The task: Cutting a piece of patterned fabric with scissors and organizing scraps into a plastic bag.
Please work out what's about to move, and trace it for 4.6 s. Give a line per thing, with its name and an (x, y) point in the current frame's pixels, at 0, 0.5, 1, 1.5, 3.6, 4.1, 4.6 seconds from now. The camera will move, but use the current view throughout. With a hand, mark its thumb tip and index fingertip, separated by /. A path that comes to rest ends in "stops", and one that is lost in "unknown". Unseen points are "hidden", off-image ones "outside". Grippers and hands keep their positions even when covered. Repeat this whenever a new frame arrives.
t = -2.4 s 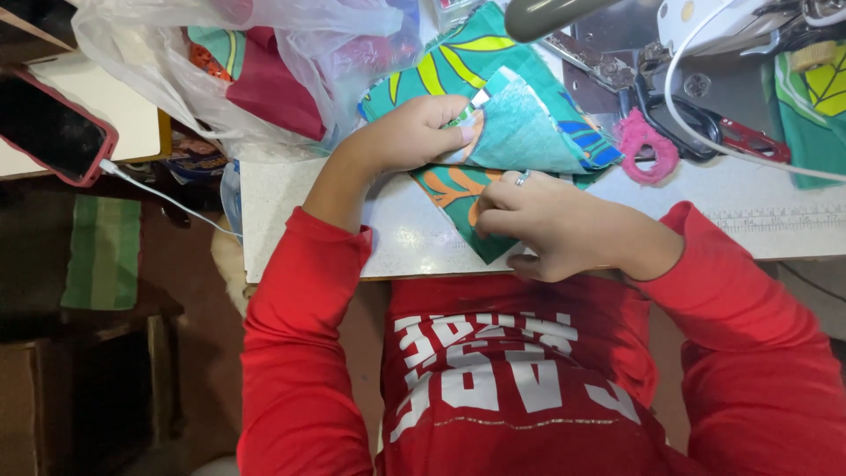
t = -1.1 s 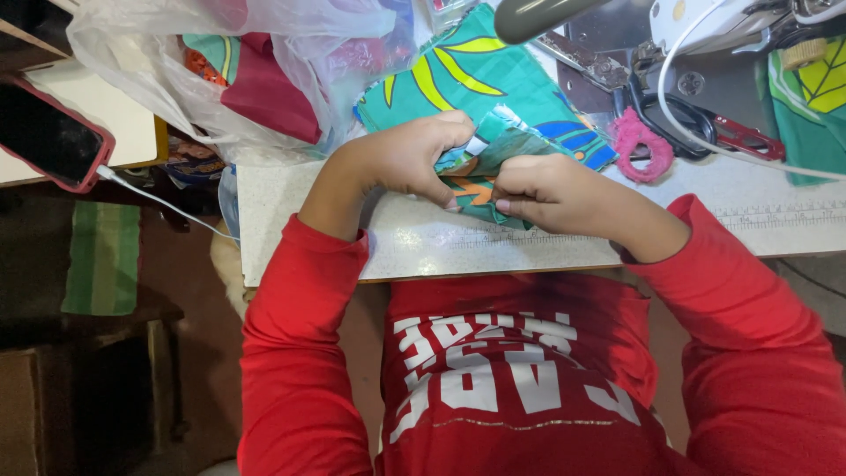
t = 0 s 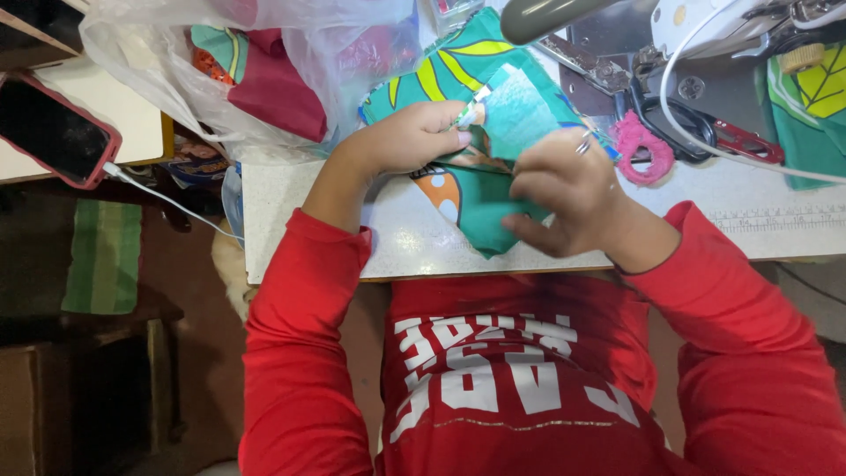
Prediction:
stack of teal leaf-print fabric squares: (486, 126) (483, 123) (483, 116) (492, 124) (596, 79) stops
left hand: (465, 133)/(474, 144) (459, 126)/(473, 135) (466, 144)/(467, 145) (483, 104)/(490, 127) (501, 173)/(519, 117) (499, 169)/(516, 112) (493, 173)/(516, 116)
right hand: (499, 224)/(516, 196) (486, 209)/(500, 205) (507, 168)/(528, 179) (493, 186)/(501, 167) unknown

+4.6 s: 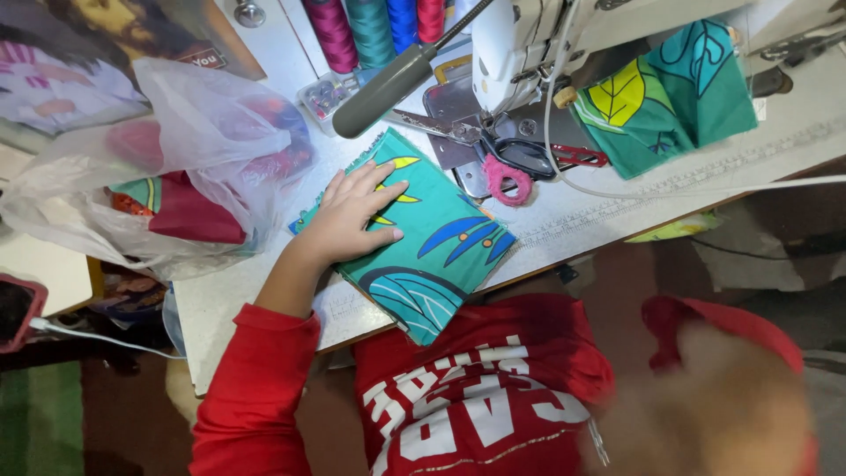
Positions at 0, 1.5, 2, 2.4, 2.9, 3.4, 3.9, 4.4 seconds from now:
teal mushroom-print fabric piece: (665, 99) (461, 265) (415, 235) (416, 230) (407, 234) (415, 261) stops
left hand: (402, 234)/(407, 185) (393, 247)/(411, 206) (346, 196)/(362, 183) (342, 190)/(353, 182) (349, 202)/(349, 205) (360, 253)/(357, 252) (372, 234)/(380, 221) (375, 236)/(388, 214)

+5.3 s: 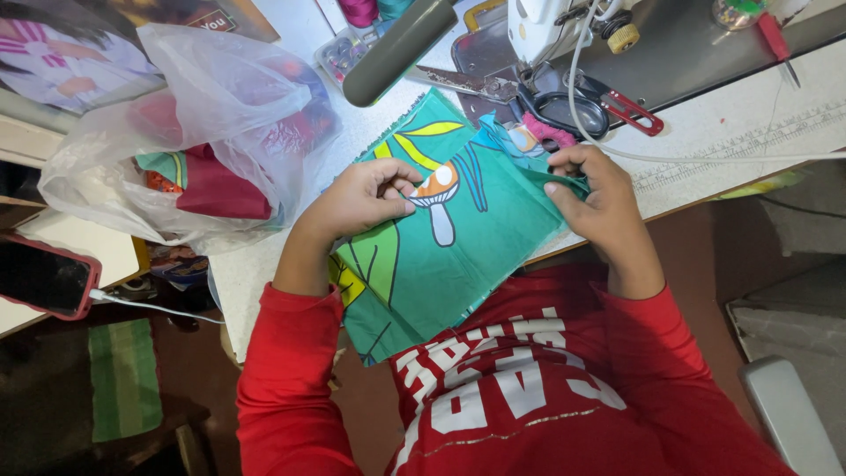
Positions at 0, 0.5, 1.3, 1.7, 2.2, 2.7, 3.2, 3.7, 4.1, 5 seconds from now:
right hand: (548, 183)/(550, 164) (539, 192)/(545, 165) (537, 192)/(543, 185) stops

